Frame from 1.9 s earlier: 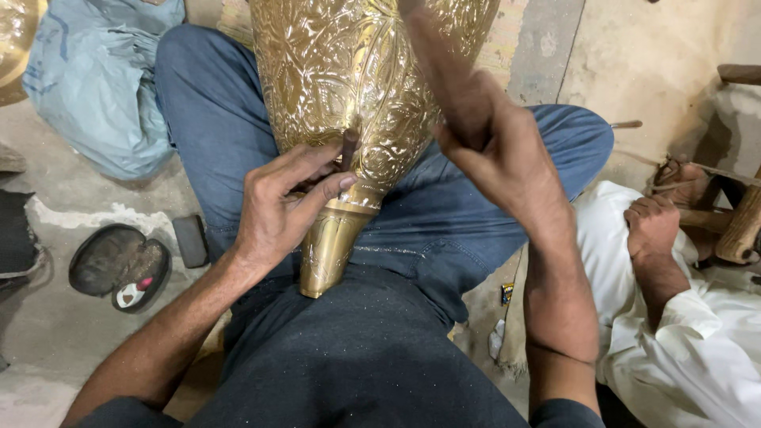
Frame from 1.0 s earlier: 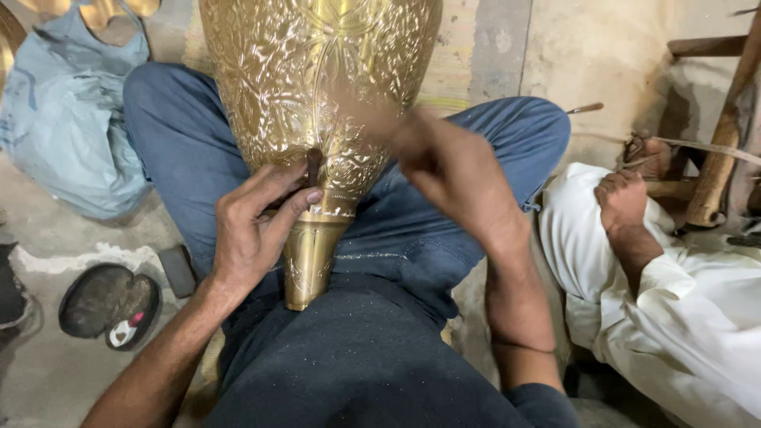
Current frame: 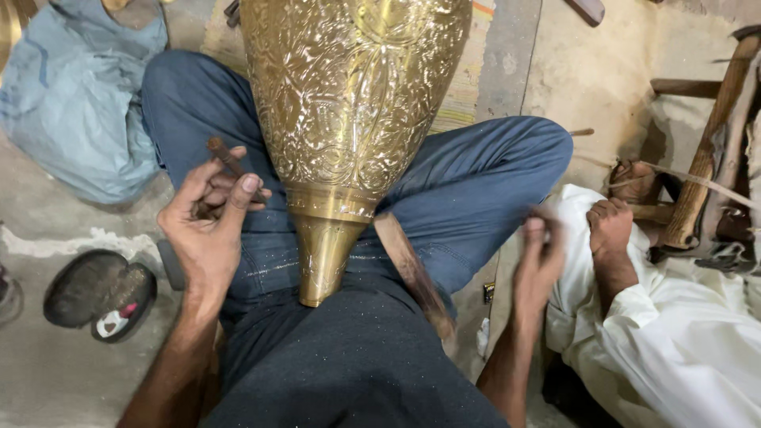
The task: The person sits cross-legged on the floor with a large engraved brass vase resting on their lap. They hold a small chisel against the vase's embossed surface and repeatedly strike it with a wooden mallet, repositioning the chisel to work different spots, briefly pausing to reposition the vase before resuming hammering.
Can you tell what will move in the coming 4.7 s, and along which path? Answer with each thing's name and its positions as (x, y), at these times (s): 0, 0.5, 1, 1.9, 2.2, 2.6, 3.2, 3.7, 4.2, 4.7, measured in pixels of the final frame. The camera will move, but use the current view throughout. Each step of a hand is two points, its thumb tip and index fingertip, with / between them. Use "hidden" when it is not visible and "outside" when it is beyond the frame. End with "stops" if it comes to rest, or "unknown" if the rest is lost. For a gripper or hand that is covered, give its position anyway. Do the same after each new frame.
small dark metal chisel: (232, 163) (243, 167) (305, 173) (308, 152) (309, 155) (314, 158) (318, 153) (321, 153) (322, 163) (323, 156)
wooden stick mallet: (413, 273) (413, 273) (407, 265) (387, 113) (394, 81) (388, 127) (404, 77) (412, 92) (402, 134) (414, 103)
left hand: (251, 179)/(236, 152) (261, 180)/(247, 153) (314, 192)/(302, 162) (313, 181)/(303, 152) (316, 179)/(308, 151) (321, 180)/(311, 150) (323, 182)/(311, 154) stops
right hand: (528, 228)/(534, 216) (587, 226)/(615, 225) (401, 266)/(423, 243) (395, 141)/(401, 88) (394, 114)/(410, 71) (402, 131)/(406, 95) (414, 130)/(417, 94) (415, 124)/(434, 90) (415, 139)/(423, 117) (413, 140)/(430, 111)

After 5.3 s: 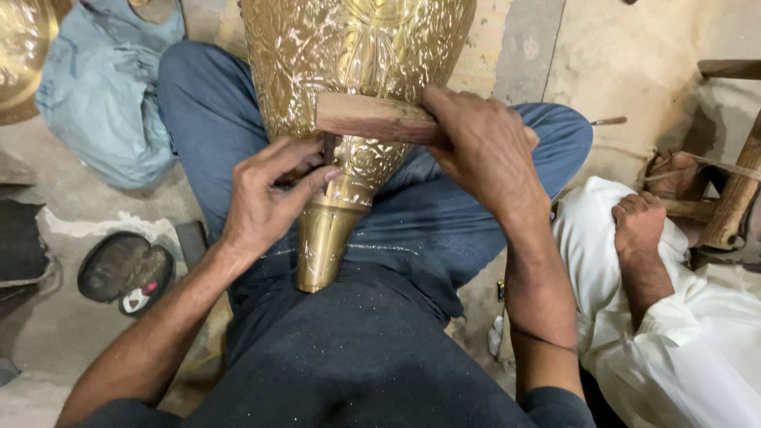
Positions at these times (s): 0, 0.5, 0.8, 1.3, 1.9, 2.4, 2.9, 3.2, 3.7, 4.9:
wooden stick mallet: (407, 122) (408, 125) (407, 123) (411, 112) (410, 120) (451, 68) (429, 82) (415, 124) (405, 131) (406, 132)
right hand: (425, 134)/(433, 91) (425, 133)/(436, 106) (424, 149)/(432, 105) (431, 136)/(438, 98) (435, 128)/(438, 107) (422, 119)/(436, 100) (418, 140)/(428, 106) (421, 138)/(438, 109) (425, 142)/(438, 114) (428, 151)/(438, 117)

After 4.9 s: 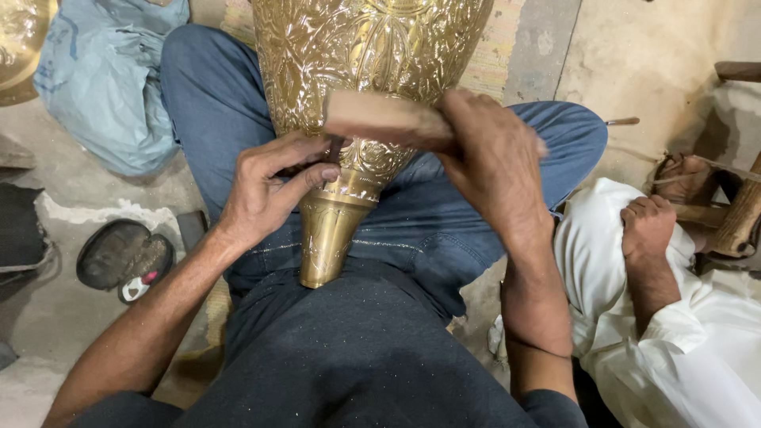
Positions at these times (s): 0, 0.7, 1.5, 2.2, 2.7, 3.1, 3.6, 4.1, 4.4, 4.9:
large engraved brass vase: (365, 55) (365, 55) (365, 55) (355, 39) (363, 23) (359, 28) (374, 17) (363, 31) (370, 53) (370, 53)
small dark metal chisel: (334, 150) (334, 149) (201, 2) outside outside outside outside outside outside (238, 140)
wooden stick mallet: (416, 126) (432, 116) (417, 261) stops
left hand: (331, 174)/(329, 145) (329, 175)/(331, 146) (215, 3)/(223, 1) outside outside outside outside outside outside (239, 145)/(240, 137)
right hand: (437, 146)/(449, 111) (435, 148)/(453, 115) (438, 228)/(443, 205) (501, 9)/(467, 14) outside (499, 7)/(469, 7) outside (501, 9)/(467, 7) (517, 66)/(508, 52) (479, 172)/(484, 197)

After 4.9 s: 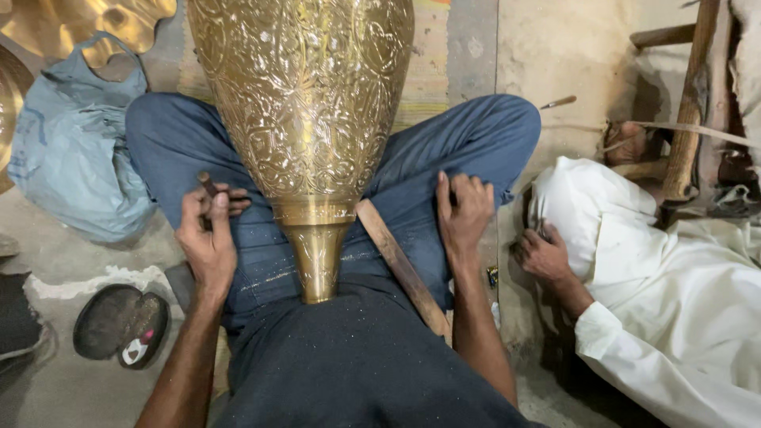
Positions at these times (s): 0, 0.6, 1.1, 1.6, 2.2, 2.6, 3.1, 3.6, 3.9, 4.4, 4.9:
small dark metal chisel: (212, 190) (248, 206) (315, 183) (319, 184) (316, 178) (318, 177) (313, 178) (317, 181) stops
wooden stick mallet: (402, 269) (396, 252) (455, 214) (410, 171) (393, 130) (390, 130) (385, 128) (389, 137) (388, 137) (402, 146) (399, 147)
left hand: (212, 194)/(213, 187) (262, 212)/(256, 208) (326, 201)/(314, 175) stops
right hand: (443, 175)/(453, 197) (384, 252)/(406, 230) (443, 228)/(457, 202) (403, 200)/(419, 148) (408, 151)/(412, 113) (407, 151)/(415, 120) (400, 146)/(415, 118) (408, 149)/(415, 120) (406, 149)/(416, 126) (411, 158)/(418, 124) (412, 157)/(417, 125)

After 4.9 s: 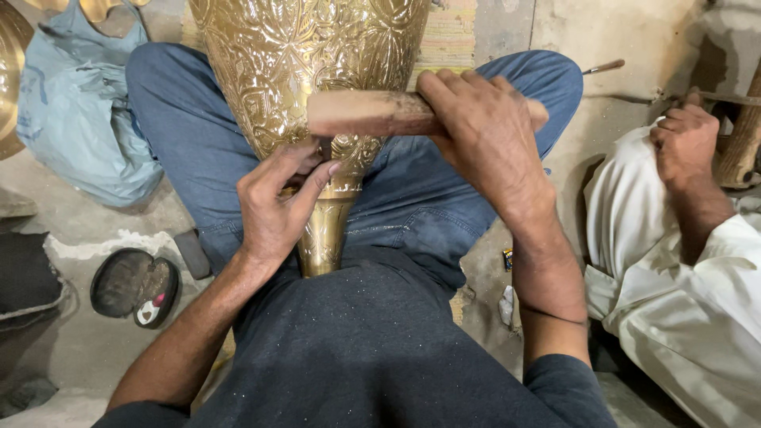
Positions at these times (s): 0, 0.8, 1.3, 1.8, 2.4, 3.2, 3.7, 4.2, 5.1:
wooden stick mallet: (410, 114) (402, 94) (402, 86) (403, 89) (405, 110) (410, 111) (404, 108) (403, 105) (404, 119)

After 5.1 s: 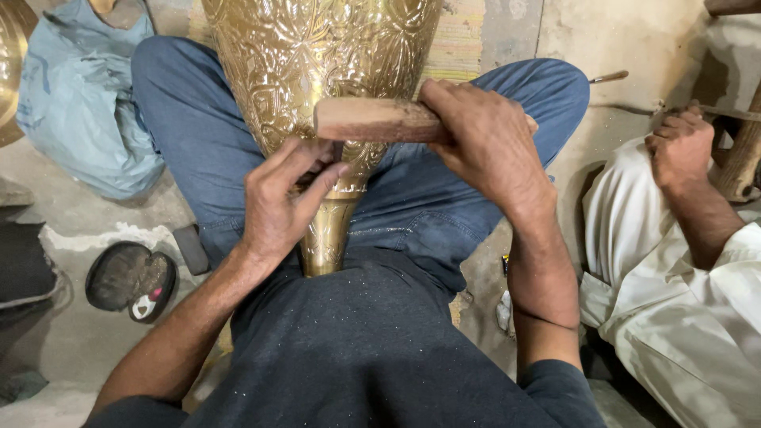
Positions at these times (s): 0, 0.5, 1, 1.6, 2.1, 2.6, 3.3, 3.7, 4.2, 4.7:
wooden stick mallet: (410, 121) (413, 88) (410, 122) (413, 113) (411, 98) (408, 119) (407, 119) (404, 94) (416, 80) (413, 82)
right hand: (427, 137)/(435, 99) (422, 126)/(439, 98) (428, 132)/(438, 104) (425, 122)/(441, 94) (423, 125)/(443, 93) (420, 134)/(433, 102) (429, 127)/(429, 96) (425, 124)/(439, 87) (422, 115)/(432, 78) (423, 123)/(438, 89)

